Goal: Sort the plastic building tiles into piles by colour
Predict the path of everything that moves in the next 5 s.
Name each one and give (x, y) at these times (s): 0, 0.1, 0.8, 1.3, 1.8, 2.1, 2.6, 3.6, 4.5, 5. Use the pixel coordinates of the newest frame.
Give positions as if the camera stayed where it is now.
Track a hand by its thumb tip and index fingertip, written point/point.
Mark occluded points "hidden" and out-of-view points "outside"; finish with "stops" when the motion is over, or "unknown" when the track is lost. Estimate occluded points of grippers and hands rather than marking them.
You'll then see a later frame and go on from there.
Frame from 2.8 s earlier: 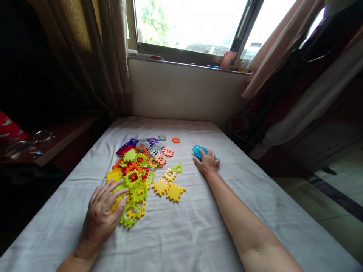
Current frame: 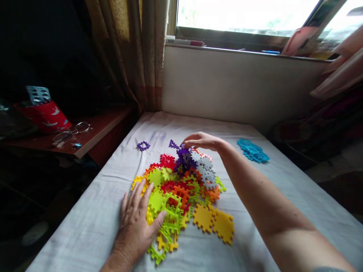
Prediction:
heap of mixed-colour tiles: (173, 184) (173, 184) (174, 185) (179, 184) stops
solid yellow square tile: (223, 225) (223, 225) (223, 225) (229, 223) (219, 223) (220, 227) (247, 200) (262, 212) stops
yellow triangle tile: hidden hidden hidden hidden hidden hidden (217, 215) (220, 220) (274, 224) (274, 224)
lime green frame tile: hidden hidden hidden hidden (160, 234) (160, 234) (160, 234) (186, 237) (173, 235) (169, 232)
left hand: (159, 210)/(152, 185) (159, 210)/(152, 185) (170, 196)/(153, 174) (175, 238)/(167, 197) (155, 195)/(154, 179) (133, 189)/(132, 178) (134, 188)/(133, 178) (189, 248)/(192, 225) (176, 235)/(171, 230) (167, 225)/(171, 210)
right hand: (182, 144)/(180, 145) (190, 140)/(189, 140) (179, 184)/(175, 176) (218, 226)/(214, 192) (229, 195)/(223, 189) (225, 229)/(221, 214) (245, 210)/(245, 198) (218, 224)/(224, 219) (230, 213)/(227, 211) (208, 227)/(208, 219)

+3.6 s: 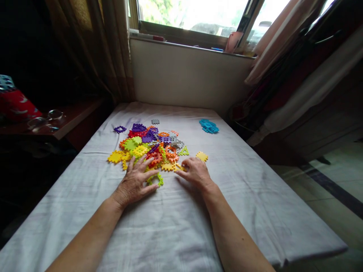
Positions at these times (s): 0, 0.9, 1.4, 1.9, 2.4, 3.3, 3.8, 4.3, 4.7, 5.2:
yellow triangle tile: (178, 168) (208, 161) (208, 161) hidden hidden hidden hidden hidden hidden hidden
solid yellow square tile: (167, 166) (167, 166) (168, 167) (206, 155) (208, 156) hidden hidden hidden hidden hidden
yellow lattice tile: hidden hidden hidden hidden (159, 169) (206, 153) (206, 155) hidden hidden hidden
yellow open frame tile: hidden hidden hidden hidden hidden (150, 176) (150, 176) (184, 161) (208, 157) hidden
lime green frame tile: (155, 180) (146, 181) (143, 181) (143, 181) hidden hidden hidden hidden (129, 198) (129, 198)
left hand: (156, 185)/(159, 173) (147, 177)/(144, 179) (141, 175)/(144, 168) (143, 176)/(146, 169) (152, 182)/(157, 175) (142, 181)/(145, 177) (152, 181)/(154, 179) (150, 177)/(153, 167) (134, 166)/(135, 158) (128, 165)/(129, 160)
right hand: (177, 170)/(181, 167) (184, 162)/(183, 163) (170, 173)/(171, 169) (205, 158)/(208, 155) (186, 160)/(183, 159) (205, 157)/(209, 154) (184, 159)/(182, 160) (187, 159)/(185, 157) (206, 156)/(205, 152) (199, 154)/(199, 149)

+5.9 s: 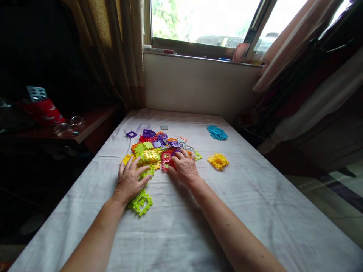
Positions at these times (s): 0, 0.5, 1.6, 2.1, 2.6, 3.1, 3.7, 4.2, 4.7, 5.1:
yellow grid tile: (151, 155) (151, 155) (151, 155) (151, 155) (152, 155) (221, 156) (218, 158) hidden hidden hidden
yellow window tile: hidden hidden hidden hidden hidden hidden (150, 157) (146, 155) (187, 160) (227, 156)
left hand: (148, 174)/(148, 168) (149, 174)/(148, 166) (151, 174)/(152, 169) (136, 166)/(136, 162) (132, 166)/(131, 161) (144, 165)/(142, 157) (145, 164)/(145, 159) (146, 156)/(144, 155) (178, 160)/(175, 159) (161, 171)/(159, 162)
right hand: (168, 166)/(170, 162) (156, 171)/(156, 169) (216, 155)/(214, 155) (175, 156)/(172, 154) (151, 161)/(150, 151) (217, 156)/(222, 152) (228, 156)/(226, 155) (233, 156)/(229, 154) (188, 160)/(185, 153) (226, 153)/(222, 151)

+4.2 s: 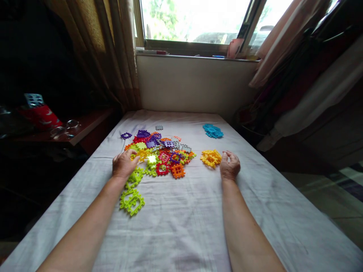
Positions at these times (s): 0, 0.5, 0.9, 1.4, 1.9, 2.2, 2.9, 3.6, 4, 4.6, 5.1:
yellow window tile: (137, 156) (172, 159) (214, 154) (219, 163) (220, 165) (220, 165) (220, 165) (220, 165) hidden hidden hidden
solid yellow square tile: (119, 161) (119, 161) (119, 161) (119, 161) (119, 161) (118, 159) (156, 173) (187, 157) (224, 161) (217, 164) (217, 166)
lime green cut-out tile: hidden hidden hidden hidden (130, 168) (130, 168) (130, 168) (129, 170) (128, 171) (113, 170) hidden
left hand: (138, 157)/(136, 155) (167, 159)/(164, 158) (151, 170)/(149, 162) (141, 184)/(138, 163) (119, 163)/(117, 159) (113, 159)/(111, 158) (149, 174)/(152, 171) (144, 172)/(144, 162) (133, 172)/(133, 167) (118, 171)/(119, 163) (129, 169)/(130, 167)
right hand: (226, 154)/(222, 153) (176, 159)/(175, 153) (217, 151)/(214, 150) (225, 159)/(224, 157) (225, 160)/(225, 158) (227, 159)/(226, 157) (164, 172)/(164, 174) (194, 159)/(192, 154) (232, 161)/(229, 158) (225, 163)/(223, 159) (230, 159)/(226, 154)

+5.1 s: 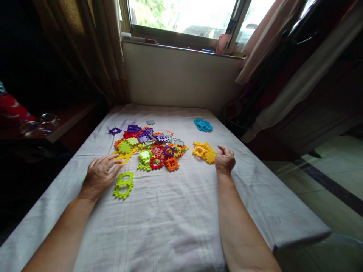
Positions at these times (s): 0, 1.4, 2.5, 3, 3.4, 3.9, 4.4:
yellow open frame tile: (123, 159) (203, 150) hidden hidden hidden hidden hidden
yellow window tile: hidden hidden (143, 146) (143, 146) (143, 145) (170, 153) (206, 150)
left hand: (121, 165)/(122, 163) (127, 164)/(127, 158) (136, 145)/(135, 142) (172, 155)/(171, 149) (144, 150)/(144, 148) (167, 160)/(168, 151) (153, 153)/(153, 147)
right hand: (220, 150)/(216, 146) (215, 151)/(213, 156) (216, 151)/(213, 154) (215, 151)/(213, 154) (215, 151)/(213, 154) (189, 151)/(188, 148) (212, 147)/(211, 146)

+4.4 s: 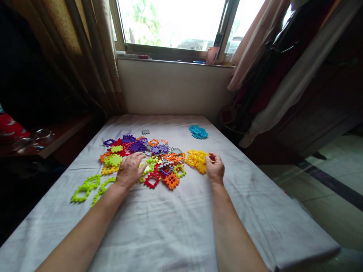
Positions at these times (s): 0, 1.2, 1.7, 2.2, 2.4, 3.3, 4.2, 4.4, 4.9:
yellow cut-out tile: (138, 162) (174, 163) (199, 156) (200, 160) (200, 160) hidden hidden hidden hidden
yellow patterned tile: (119, 167) (119, 167) (121, 166) (122, 165) (121, 165) (175, 159) (200, 161) (200, 161) hidden
small yellow tile: (107, 171) (107, 171) (107, 171) (107, 171) (107, 171) (107, 171) (110, 171) (111, 171) (134, 169)
left hand: (146, 164)/(146, 158) (170, 174)/(172, 171) (134, 167)/(135, 164) (121, 170)/(120, 169) (122, 170)/(120, 170) (142, 163)/(143, 163) (112, 173)/(109, 171) (111, 174)/(109, 174) (134, 173)/(132, 174)
right hand: (205, 156)/(206, 154) (179, 161)/(177, 160) (205, 153)/(204, 154) (209, 155)/(207, 155) (209, 156)/(207, 154) (182, 159)/(180, 159) (211, 156)/(209, 156) (210, 156)/(209, 156) (201, 155)/(199, 156)

